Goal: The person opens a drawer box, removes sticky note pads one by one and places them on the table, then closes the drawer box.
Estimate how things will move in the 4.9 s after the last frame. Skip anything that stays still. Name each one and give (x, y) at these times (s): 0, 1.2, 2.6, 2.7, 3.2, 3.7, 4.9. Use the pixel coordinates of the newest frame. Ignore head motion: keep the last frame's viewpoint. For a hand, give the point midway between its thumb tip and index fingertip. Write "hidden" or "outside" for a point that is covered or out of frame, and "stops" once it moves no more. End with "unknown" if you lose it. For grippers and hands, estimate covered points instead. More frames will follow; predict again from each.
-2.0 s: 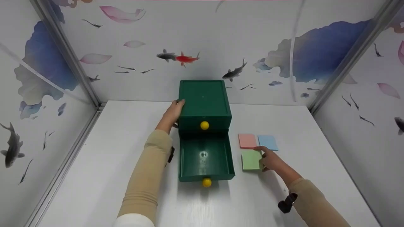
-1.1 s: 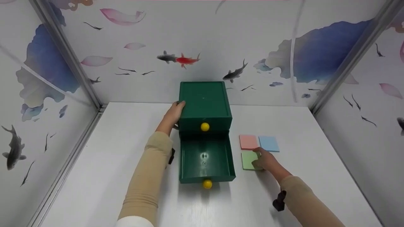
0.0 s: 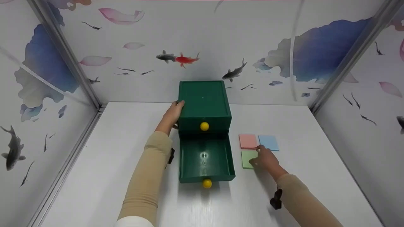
green drawer with yellow knob: (206, 160) (206, 160) (206, 160) (206, 160) (206, 160) (205, 159) (204, 149)
right hand: (256, 155) (253, 164) (235, 176) (234, 175) (233, 176) (233, 177) (229, 159)

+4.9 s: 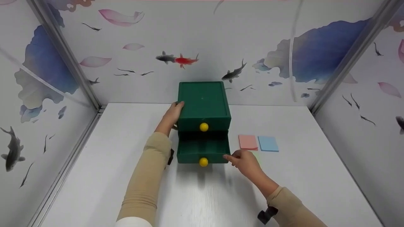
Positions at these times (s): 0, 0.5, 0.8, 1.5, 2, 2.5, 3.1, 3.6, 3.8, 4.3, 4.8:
green drawer with yellow knob: (203, 150) (203, 147) (203, 145) (204, 141) (204, 140) stops
right hand: (229, 159) (229, 154) (228, 151) (227, 144) (227, 141) (227, 139) (226, 139) (226, 138) (226, 138) (226, 139) (222, 142)

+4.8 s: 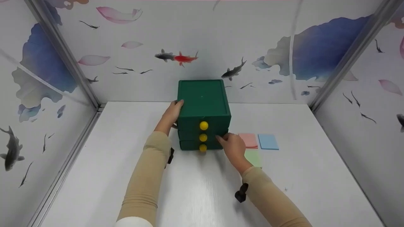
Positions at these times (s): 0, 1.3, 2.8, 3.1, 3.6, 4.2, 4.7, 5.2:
green drawer with yellow knob: (203, 146) (201, 146) (203, 148) (203, 149) (203, 151) (203, 154) (204, 156) (204, 157)
right hand: (222, 140) (206, 154) (205, 158) (205, 159) (206, 164) (206, 169) (206, 172) (207, 175)

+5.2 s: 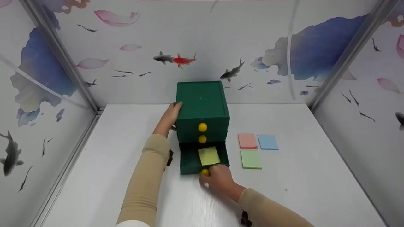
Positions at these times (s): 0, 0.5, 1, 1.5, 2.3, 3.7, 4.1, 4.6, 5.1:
green drawer with yellow knob: (204, 159) (204, 162) (204, 163) (203, 165) (204, 168) stops
yellow sticky note pad: (209, 156) (209, 156) (209, 156) (209, 156) (209, 156) (209, 156) (209, 156) (209, 156) (207, 174)
right hand: (207, 177) (208, 182) (207, 184) (207, 187) (208, 192) (210, 171) (208, 165) (208, 160) (208, 161)

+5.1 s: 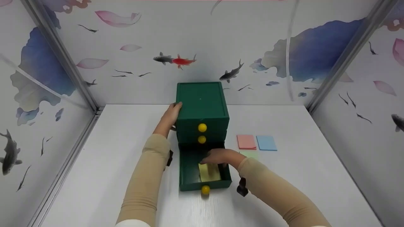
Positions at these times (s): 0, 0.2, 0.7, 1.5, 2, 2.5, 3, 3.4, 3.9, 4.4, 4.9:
yellow sticky note pad: (210, 172) (210, 173) (209, 173) (209, 174) (208, 175) (208, 175) (210, 170) (214, 167) (225, 165) (235, 167) (248, 167)
right hand: (207, 162) (207, 163) (208, 163) (209, 165) (215, 174) (216, 173) (217, 166) (221, 163) (231, 160) (240, 163) (252, 161)

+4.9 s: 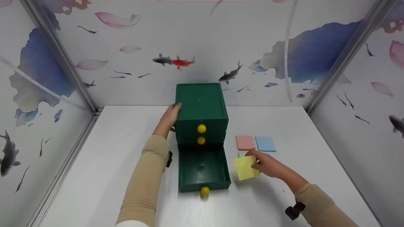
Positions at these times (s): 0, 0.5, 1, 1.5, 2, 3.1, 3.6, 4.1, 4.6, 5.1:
yellow sticky note pad: (247, 168) (259, 166) (266, 163) (271, 163) stops
right hand: (251, 162) (262, 160) (271, 157) (278, 158) (279, 157) (278, 158) (278, 160) (279, 161) (277, 164) (264, 169)

